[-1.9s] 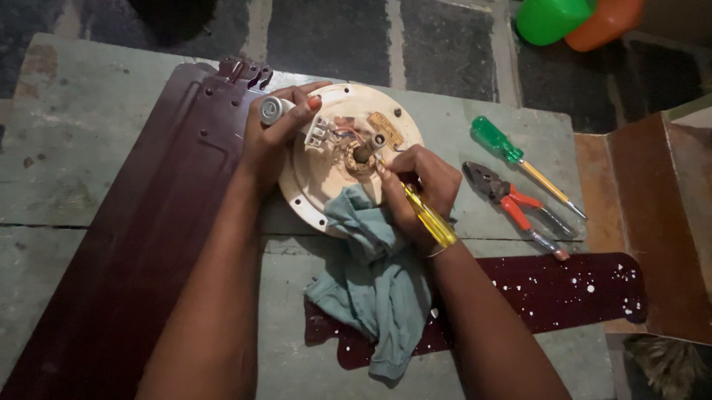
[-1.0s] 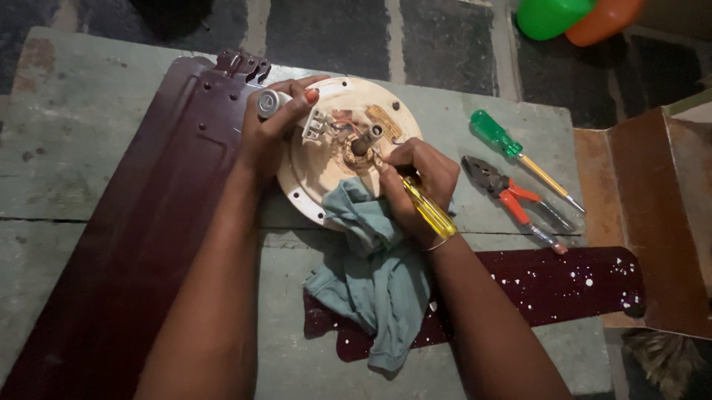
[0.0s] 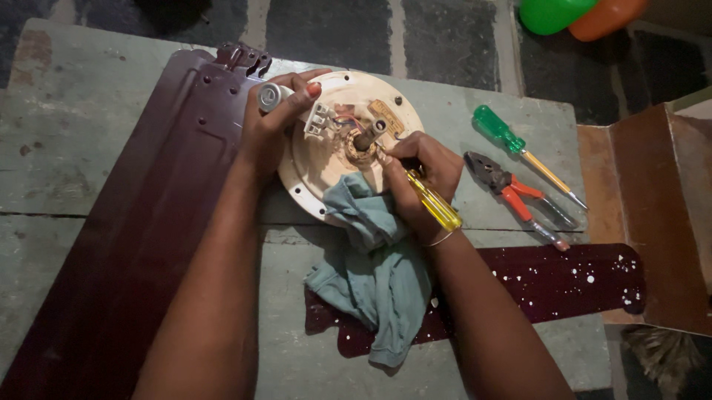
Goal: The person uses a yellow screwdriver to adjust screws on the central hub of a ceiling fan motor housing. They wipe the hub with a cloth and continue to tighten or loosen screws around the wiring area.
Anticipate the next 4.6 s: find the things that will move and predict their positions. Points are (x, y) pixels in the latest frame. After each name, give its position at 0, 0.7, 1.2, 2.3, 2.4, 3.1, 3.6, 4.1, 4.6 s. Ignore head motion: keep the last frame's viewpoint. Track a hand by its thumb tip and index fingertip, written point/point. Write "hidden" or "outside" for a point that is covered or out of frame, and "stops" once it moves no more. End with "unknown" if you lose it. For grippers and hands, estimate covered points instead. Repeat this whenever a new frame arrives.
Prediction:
yellow screwdriver: (424, 196) (422, 203) (419, 204) (418, 206) (416, 203) (414, 207) (411, 206) (405, 205) (412, 206)
left hand: (311, 93)/(313, 111) (310, 94)/(313, 110) (312, 92)/(314, 110) (311, 82)/(317, 101) stops
right hand: (392, 162)/(398, 162) (385, 172)/(391, 169) (382, 172)/(391, 170) (379, 167)/(389, 165) (379, 167)/(388, 165) (376, 167)/(387, 166) (370, 164)/(384, 166) (370, 169)/(382, 169) (377, 165)/(388, 166)

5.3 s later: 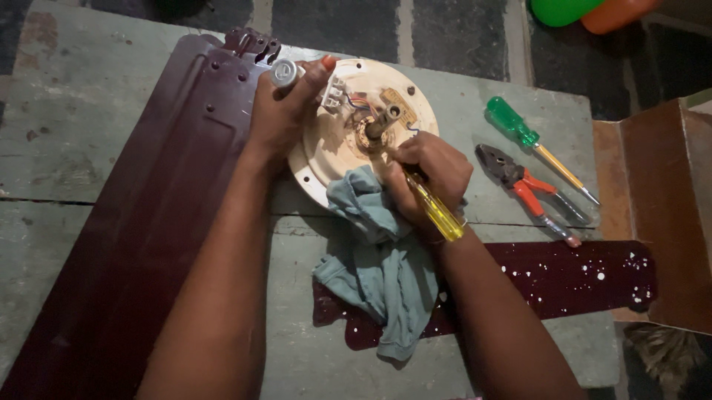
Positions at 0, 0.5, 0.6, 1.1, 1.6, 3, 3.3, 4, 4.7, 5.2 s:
yellow screwdriver: (426, 198) (429, 194) (428, 189) (435, 187) (413, 175) (438, 192) (427, 190) (428, 188) (423, 196) (424, 199)
left hand: (326, 64)/(316, 100) (326, 64)/(316, 99) (324, 64)/(313, 100) (325, 67)/(329, 81) (333, 79)/(333, 75) (353, 103)/(327, 83) stops
right hand: (385, 156)/(397, 158) (392, 153)/(401, 155) (393, 153)/(400, 154) (414, 139)/(421, 104) (382, 137)/(387, 118) (407, 161)/(423, 157) (395, 155)/(413, 160) (397, 152)/(414, 157) (384, 157)/(408, 163) (384, 155)/(409, 161)

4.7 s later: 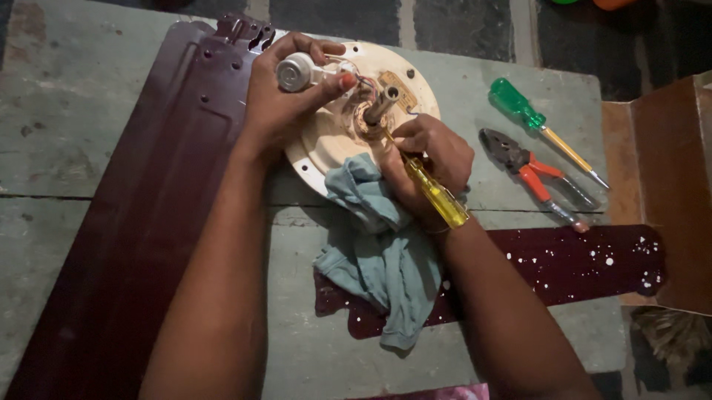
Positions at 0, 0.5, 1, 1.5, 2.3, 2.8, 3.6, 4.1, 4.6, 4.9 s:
yellow screwdriver: (425, 182) (425, 186) (425, 186) (427, 179) (438, 164) (443, 166) (437, 163) (440, 152) (442, 153) (438, 147)
right hand: (383, 143)/(409, 148) (384, 140)/(410, 146) (384, 140)/(408, 146) (383, 141)/(408, 147) (414, 123)/(418, 108) (422, 126)/(414, 135) (413, 122)/(415, 142) (404, 121)/(413, 117) (419, 123)/(411, 139) (413, 118)/(407, 131)

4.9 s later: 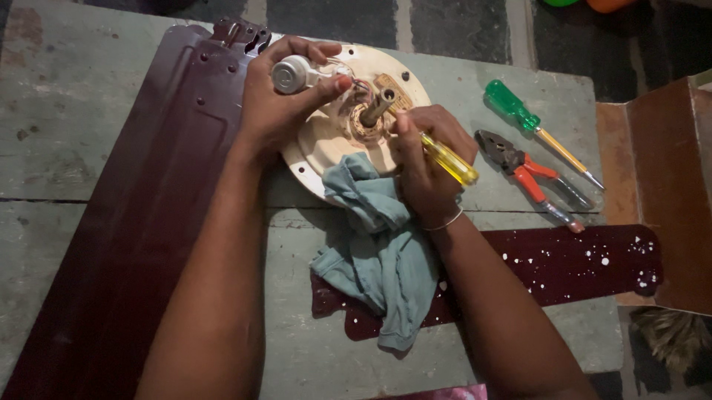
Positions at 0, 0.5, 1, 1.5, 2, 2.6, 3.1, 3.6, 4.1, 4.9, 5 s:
yellow screwdriver: (434, 148) (441, 148) (446, 145) (439, 154) (443, 147) (424, 159) (435, 150) (459, 120) (469, 123) (464, 121) (464, 121)
teal cloth: (376, 248) (376, 248) (376, 248) (376, 248) (376, 248) (376, 248) (376, 248) (376, 248) (376, 248) (420, 230) (425, 238)
left hand: (343, 85)/(321, 65) (337, 81)/(321, 58) (332, 129)/(315, 25) (325, 95)/(321, 42) (333, 102)/(326, 49) (337, 102)/(329, 53) stops
right hand: (408, 119)/(403, 132) (418, 115)/(410, 119) (424, 132)/(426, 124) (418, 127)/(416, 135) (422, 122)/(424, 124) (407, 136)/(413, 140) (419, 122)/(422, 126) (461, 112)/(455, 99) (464, 125)/(462, 119) (565, 128)/(512, 138) (531, 142)/(510, 115)

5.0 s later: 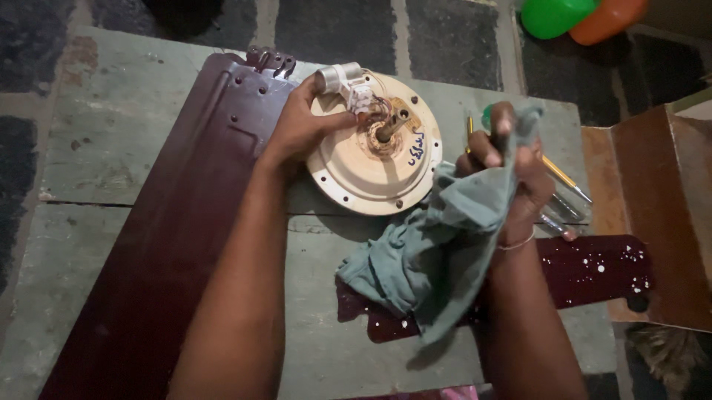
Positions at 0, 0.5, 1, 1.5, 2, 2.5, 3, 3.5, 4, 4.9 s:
teal cloth: (439, 236) (412, 253) (408, 259) (404, 260) (411, 245) (412, 246) (412, 248) (410, 249) (417, 247) (409, 252)
left hand: (354, 123)/(348, 81) (353, 121)/(346, 84) (351, 125)/(345, 84) (351, 122)/(344, 82) (355, 124)/(351, 81) (341, 115)/(321, 50) (325, 104)/(325, 53) (315, 98)/(325, 51) (312, 84)/(300, 53) (343, 101)/(337, 70)
right hand: (526, 155)/(507, 133) (416, 159)/(408, 132) (396, 175)/(406, 167) (377, 188)/(372, 163) (417, 169)/(411, 139) (435, 159)/(425, 134) (421, 166)/(410, 151) (422, 163)/(424, 153) (428, 144)/(434, 123) (403, 165)/(406, 139)

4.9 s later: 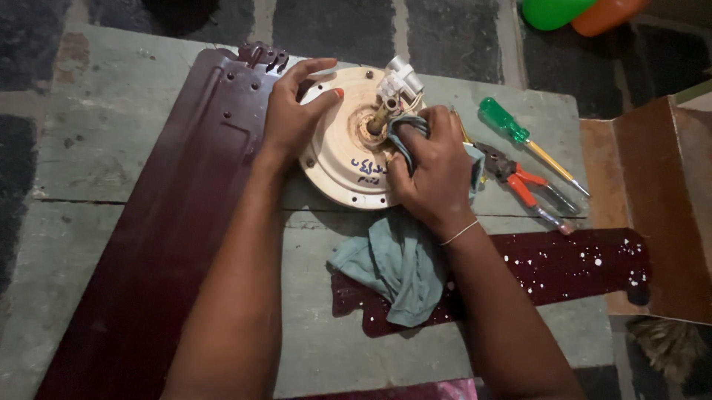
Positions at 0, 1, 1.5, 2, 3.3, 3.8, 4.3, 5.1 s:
right hand: (397, 159)/(400, 133) (392, 161)/(397, 142) (390, 180)/(399, 170) (373, 190)/(371, 157) (388, 184)/(390, 167) (397, 171)/(399, 143) (397, 170)/(404, 155) (369, 180)/(376, 150)

